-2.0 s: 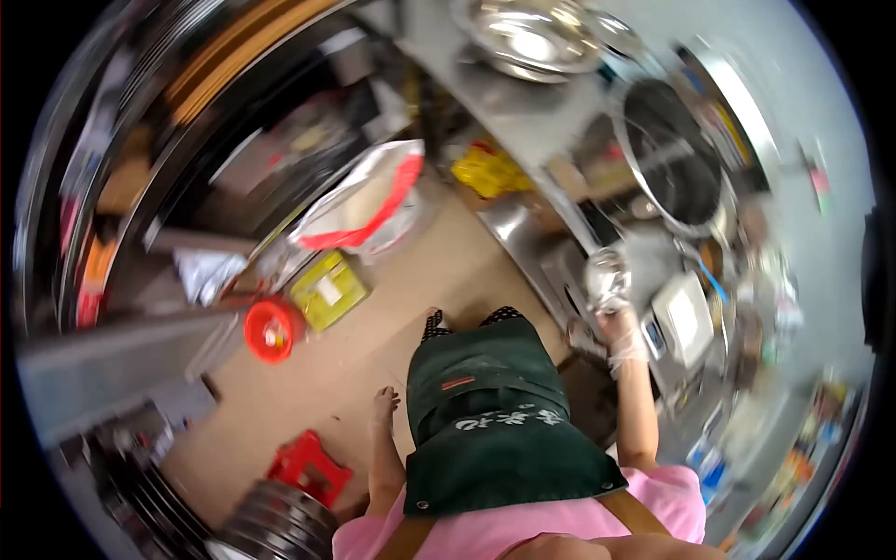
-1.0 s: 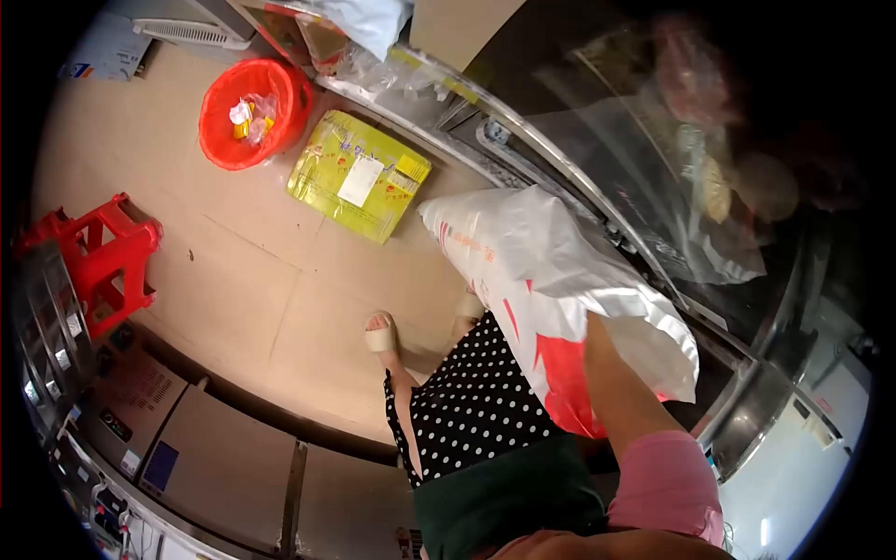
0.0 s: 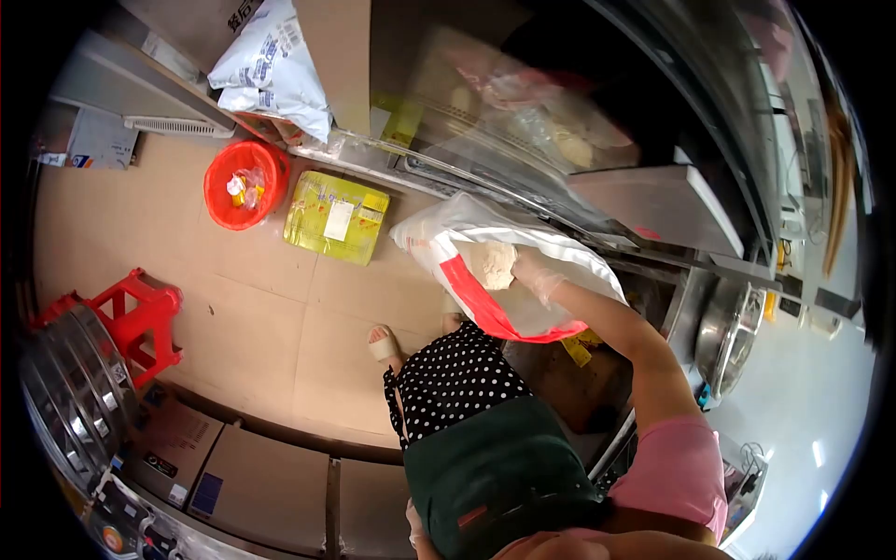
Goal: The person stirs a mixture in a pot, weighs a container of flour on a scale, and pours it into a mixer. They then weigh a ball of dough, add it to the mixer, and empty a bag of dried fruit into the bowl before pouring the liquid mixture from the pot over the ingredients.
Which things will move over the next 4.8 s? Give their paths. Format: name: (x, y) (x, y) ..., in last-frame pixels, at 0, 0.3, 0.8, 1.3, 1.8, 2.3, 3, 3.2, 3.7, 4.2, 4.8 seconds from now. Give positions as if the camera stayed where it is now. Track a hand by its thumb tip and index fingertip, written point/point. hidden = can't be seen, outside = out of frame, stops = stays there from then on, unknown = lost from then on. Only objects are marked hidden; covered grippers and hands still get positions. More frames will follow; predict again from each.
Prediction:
small steel bowl: (493, 265) (513, 271) (573, 386) (577, 553) outside outside outside outside (554, 553) (560, 556) (563, 556)
left hand: (415, 486)/(420, 485) (403, 483)/(408, 482) (309, 454)/(312, 451) (334, 431)/(327, 423) (408, 466)/(400, 459) (398, 473)/(390, 467) (405, 472)/(396, 463) (407, 473)/(398, 464) (406, 472)/(397, 463) (415, 474)/(407, 466) (415, 473)/(408, 464)
right hand: (502, 265)/(498, 262) (523, 273)/(515, 269) (588, 397)/(573, 385) outside/(568, 558) outside outside outside outside (552, 558)/(558, 555) outside outside

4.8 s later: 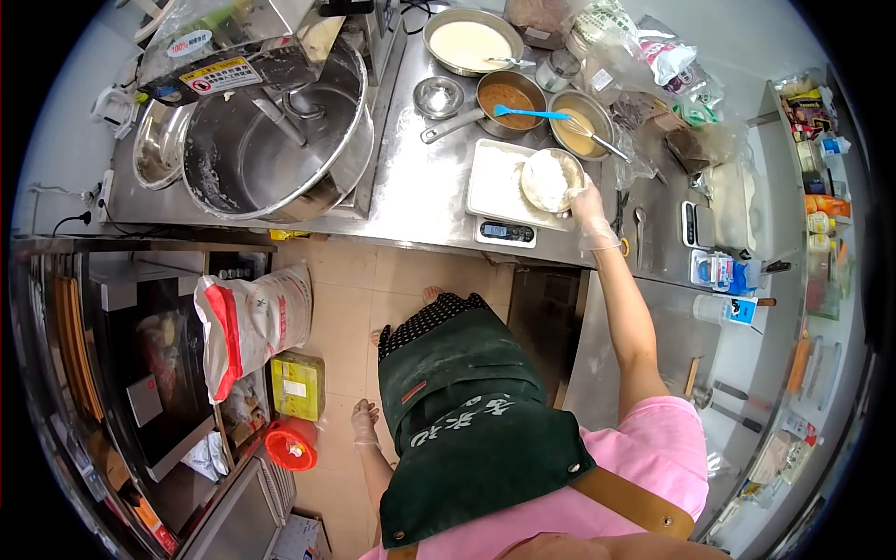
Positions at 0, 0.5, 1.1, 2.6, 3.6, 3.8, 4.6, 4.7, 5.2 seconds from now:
small steel bowl: (552, 181) (547, 179) (228, 329) hidden hidden hidden hidden hidden hidden
white rectangular plastic container: (512, 185) (512, 185) (512, 185) (512, 185) (483, 162) (334, 151) (213, 137) (209, 135) (193, 131)
left hand: (363, 398)/(366, 397) (362, 401)/(365, 399) (388, 443)/(393, 439) (418, 252)/(399, 229) (380, 230)/(395, 195) (240, 250)/(284, 216) (194, 136)/(174, 195) (191, 135)/(170, 192) (186, 139)/(157, 178)
right hand: (568, 189)/(570, 171) (558, 193)/(551, 183) (235, 325)/(231, 320) (584, 246)/(576, 250) (595, 119)/(565, 116) (474, 60)/(459, 90) (303, 74)/(324, 144) (305, 78)/(327, 145) (315, 80)/(347, 142)

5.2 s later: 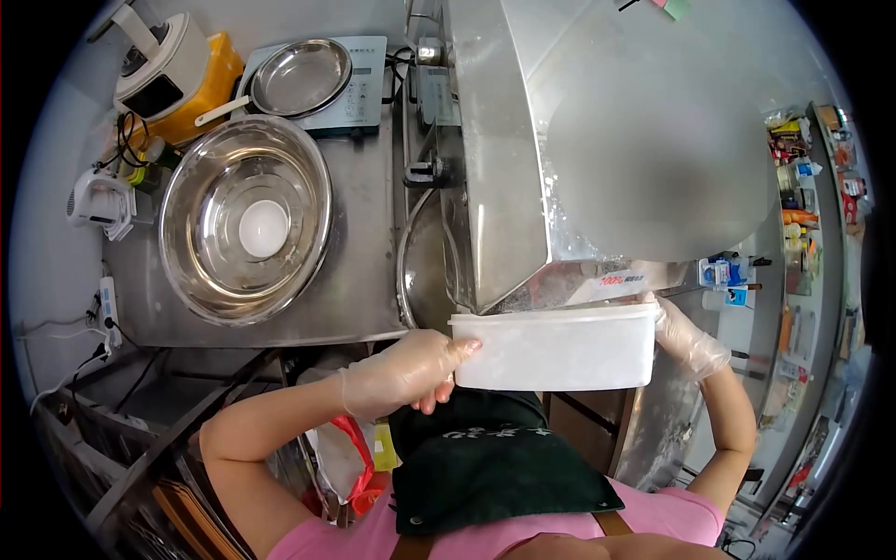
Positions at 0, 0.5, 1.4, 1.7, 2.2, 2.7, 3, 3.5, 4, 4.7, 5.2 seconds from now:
white rectangular plastic container: (554, 347) (562, 354) (662, 357) (678, 291) (691, 257) stops
white and pink dried fruit pouch: (705, 138) (705, 138) (705, 138) (705, 138) (705, 138) (706, 137) (742, 140) (672, 282) (614, 310) stops
left hand: (477, 335)/(441, 389) (477, 344)/(445, 396) (621, 386)/(609, 359) (642, 306)/(636, 285) (640, 279)/(630, 270) (645, 267)/(634, 258) (642, 274)/(631, 269) (667, 298)/(666, 285) (612, 317)/(606, 312) (614, 310)/(614, 309) (619, 310)/(617, 309)
right hand: (640, 288)/(618, 311) (644, 290)/(625, 310) (651, 364)/(641, 360) (679, 323)/(674, 323) (697, 279)/(696, 278) (712, 138)/(707, 143) (747, 136)/(740, 136) (672, 267)/(665, 269) (619, 305)/(615, 314) stops

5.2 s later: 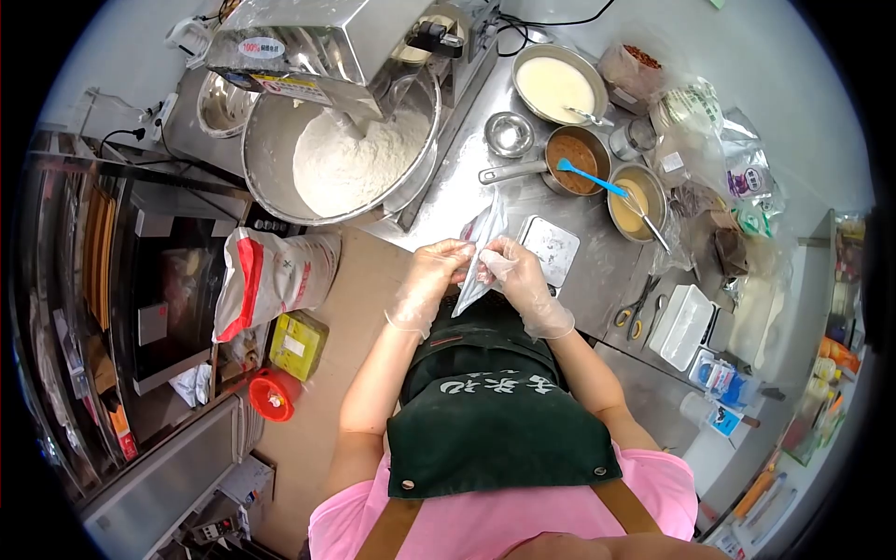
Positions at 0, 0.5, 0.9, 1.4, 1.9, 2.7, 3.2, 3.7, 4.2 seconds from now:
white and pink dried fruit pouch: (480, 252) (482, 252) (482, 255) (487, 250) (485, 246) (484, 266) (465, 248) (457, 250) (465, 255)
left hand: (472, 249)/(476, 251) (477, 257)/(478, 256) (475, 256)/(480, 256) (481, 262)/(476, 260) (478, 264)/(474, 264) (452, 279)/(442, 262) (452, 290)/(452, 253) (453, 280)/(450, 248) (454, 284)/(457, 251)
right hand: (483, 254)/(480, 258) (483, 246)/(482, 260) (487, 248)/(484, 261) (482, 253)/(483, 267) (484, 258)/(484, 270) (500, 282)/(504, 298) (468, 268)/(465, 261) stops

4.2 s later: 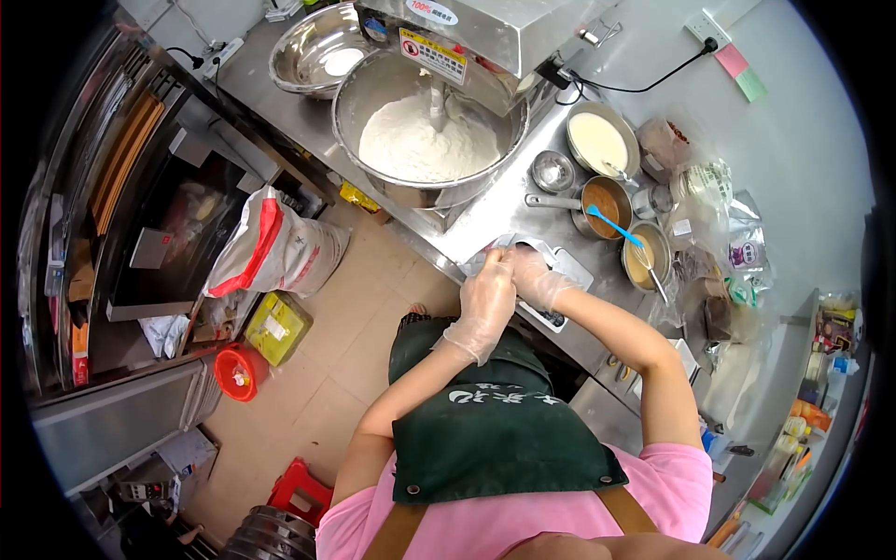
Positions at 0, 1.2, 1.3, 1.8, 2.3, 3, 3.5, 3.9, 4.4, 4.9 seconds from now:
white and pink dried fruit pouch: (512, 256) (543, 242) (543, 241) (530, 246) (538, 246) (535, 266) (535, 274) (528, 264) (534, 256) (532, 257)
left hand: (500, 278)/(509, 250) (511, 248)/(521, 223) (511, 251)/(520, 226) (504, 258)/(514, 232) (511, 255)/(518, 228) (503, 283)/(500, 270) (512, 297)/(512, 279) (516, 286)/(510, 269) (509, 279)/(520, 249) (502, 257)/(519, 240)
right hand: (504, 271)/(501, 264) (533, 221)/(538, 211) (507, 190)/(513, 177) (426, 141)/(405, 122) (436, 142)/(440, 134) (569, 269)/(569, 255) (560, 281)/(564, 273) (559, 278)/(562, 264) (522, 287)/(514, 278) (513, 284)/(509, 276)

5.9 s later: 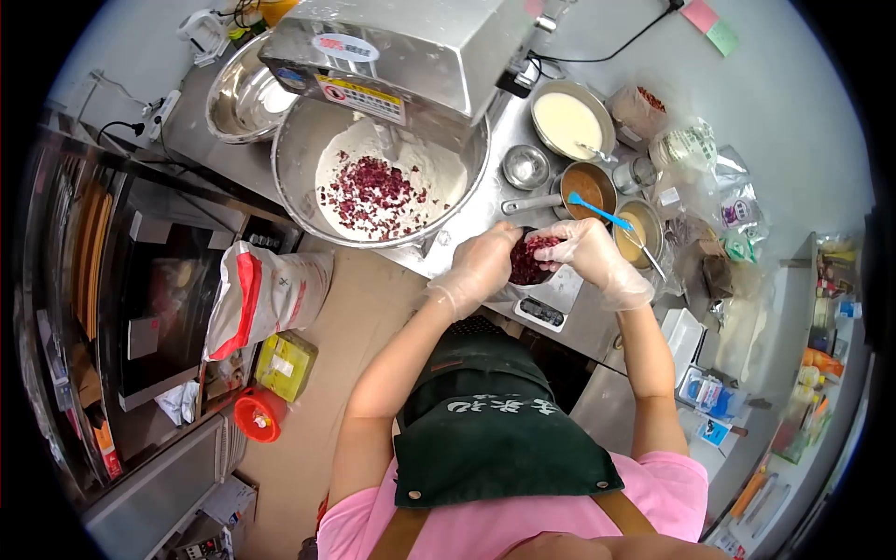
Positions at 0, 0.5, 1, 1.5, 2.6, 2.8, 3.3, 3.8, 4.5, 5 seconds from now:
white and pink dried fruit pouch: (532, 259) (532, 275) (533, 269) (534, 290) (518, 308) (515, 309) (509, 309) (511, 307) (789, 208) (737, 179)
left hand: (501, 252)/(518, 236) (502, 266)/(514, 258) (526, 280)/(523, 251) (510, 314)/(512, 301) (536, 292)/(536, 289) (537, 294)/(539, 290) (531, 295)/(532, 286) (491, 298)/(486, 295) (527, 259)/(516, 248) (534, 263)/(523, 253)
right hand: (535, 254)/(529, 241) (434, 181)/(431, 171) (480, 205)/(473, 186) (557, 286)/(555, 278) (548, 290)/(546, 285) (546, 292)/(546, 288) (539, 293)/(541, 289) (551, 289)/(549, 285) (819, 232)/(816, 227) (760, 196)/(763, 204)

